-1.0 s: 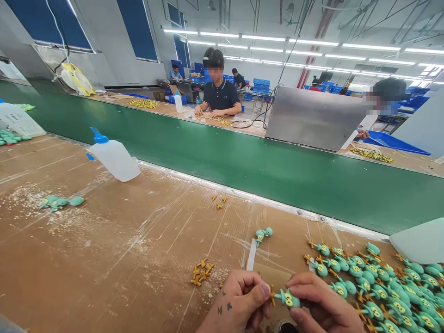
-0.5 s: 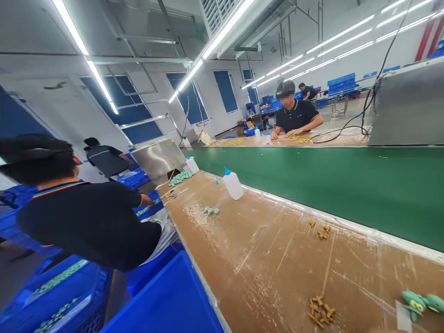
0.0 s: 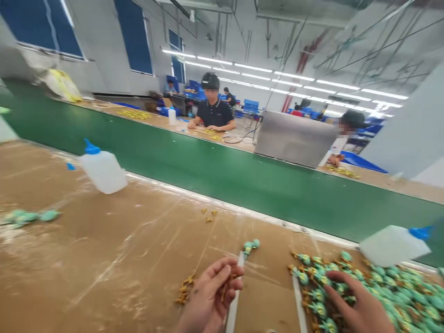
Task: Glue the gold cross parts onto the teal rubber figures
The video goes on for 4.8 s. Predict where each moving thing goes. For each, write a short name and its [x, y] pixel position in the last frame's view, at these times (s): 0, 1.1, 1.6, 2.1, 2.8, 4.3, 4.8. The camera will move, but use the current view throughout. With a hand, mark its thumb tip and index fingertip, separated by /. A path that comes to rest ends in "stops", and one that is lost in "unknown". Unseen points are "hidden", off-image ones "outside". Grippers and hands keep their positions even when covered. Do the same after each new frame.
teal rubber figure: [248, 248] hidden hidden hidden [271, 307] hidden hidden
gold cross part: [225, 285] hidden [256, 298] [257, 302] [258, 305] hidden hidden

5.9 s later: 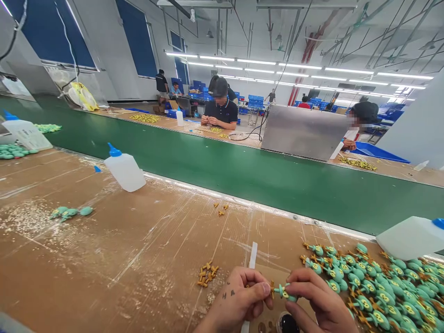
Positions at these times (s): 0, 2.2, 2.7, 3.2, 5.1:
teal rubber figure: [59, 212] hidden hidden hidden [299, 291]
teal rubber figure: [85, 211] [85, 211] [90, 225] hidden [272, 239]
left hand: [273, 282]/[267, 294] [79, 223]/[62, 216] [97, 227]/[93, 223] [273, 268]/[268, 258] [266, 274]/[259, 269]

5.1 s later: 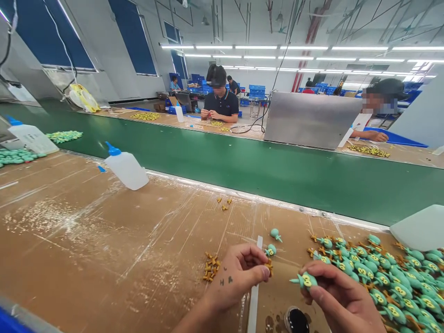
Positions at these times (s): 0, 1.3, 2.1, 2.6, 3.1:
teal rubber figure: [306, 280] [287, 271] [359, 280] hidden hidden
teal rubber figure: [275, 235] [275, 235] [275, 235] [285, 225] [281, 239]
left hand: [271, 270]/[264, 264] [278, 274]/[270, 273] [219, 247]/[216, 257] unknown
right hand: [311, 284]/[308, 272] [291, 277]/[288, 272] [366, 282]/[351, 275] [278, 229]/[275, 222] [270, 232]/[271, 229]

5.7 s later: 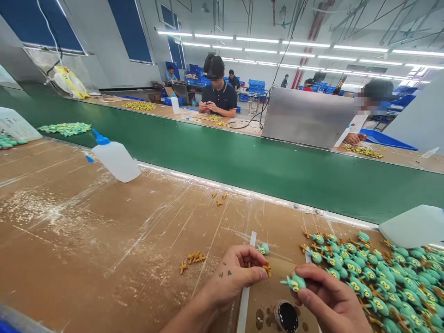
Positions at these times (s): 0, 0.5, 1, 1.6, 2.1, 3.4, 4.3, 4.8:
teal rubber figure: [296, 283] [284, 272] [281, 272] [280, 269] [348, 257] hidden hidden hidden
teal rubber figure: [264, 250] [264, 250] [264, 250] [264, 250] [264, 250] [305, 308] [282, 273] [275, 270]
gold cross part: hidden hidden hidden hidden [241, 233] [250, 260] [263, 270] [263, 269]
left hand: [274, 276]/[265, 266] [272, 278]/[265, 271] [271, 278]/[265, 270] [271, 272]/[264, 266] [241, 239]/[240, 230] [258, 250]/[247, 252] [267, 266]/[258, 268] [269, 267]/[259, 269]
right hand: [303, 288]/[298, 275] [284, 279]/[283, 269] [285, 278]/[283, 268] [283, 276]/[281, 265] [347, 261]/[348, 255] [303, 311]/[296, 308] [281, 278]/[276, 271] [274, 274]/[271, 269]

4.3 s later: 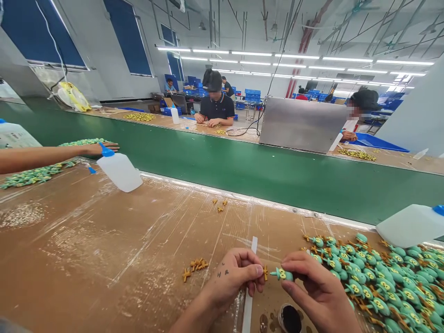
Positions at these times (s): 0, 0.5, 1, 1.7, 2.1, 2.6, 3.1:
teal rubber figure: [283, 274] [277, 271] hidden hidden [262, 288] [286, 279] [297, 272]
gold cross part: [265, 273] [265, 272] [270, 270] [251, 255] [243, 252] [244, 250] [260, 261]
left hand: [269, 268]/[260, 271] [270, 269]/[261, 273] [268, 260]/[263, 269] [256, 259]/[248, 255] [245, 245]/[237, 253] [246, 242]/[236, 252] [266, 267]/[256, 261]
right hand: [283, 280]/[278, 274] [276, 277]/[273, 272] [319, 271]/[316, 274] [270, 310]/[249, 306] [268, 295]/[245, 295] [283, 281]/[279, 279] [298, 284]/[296, 279]

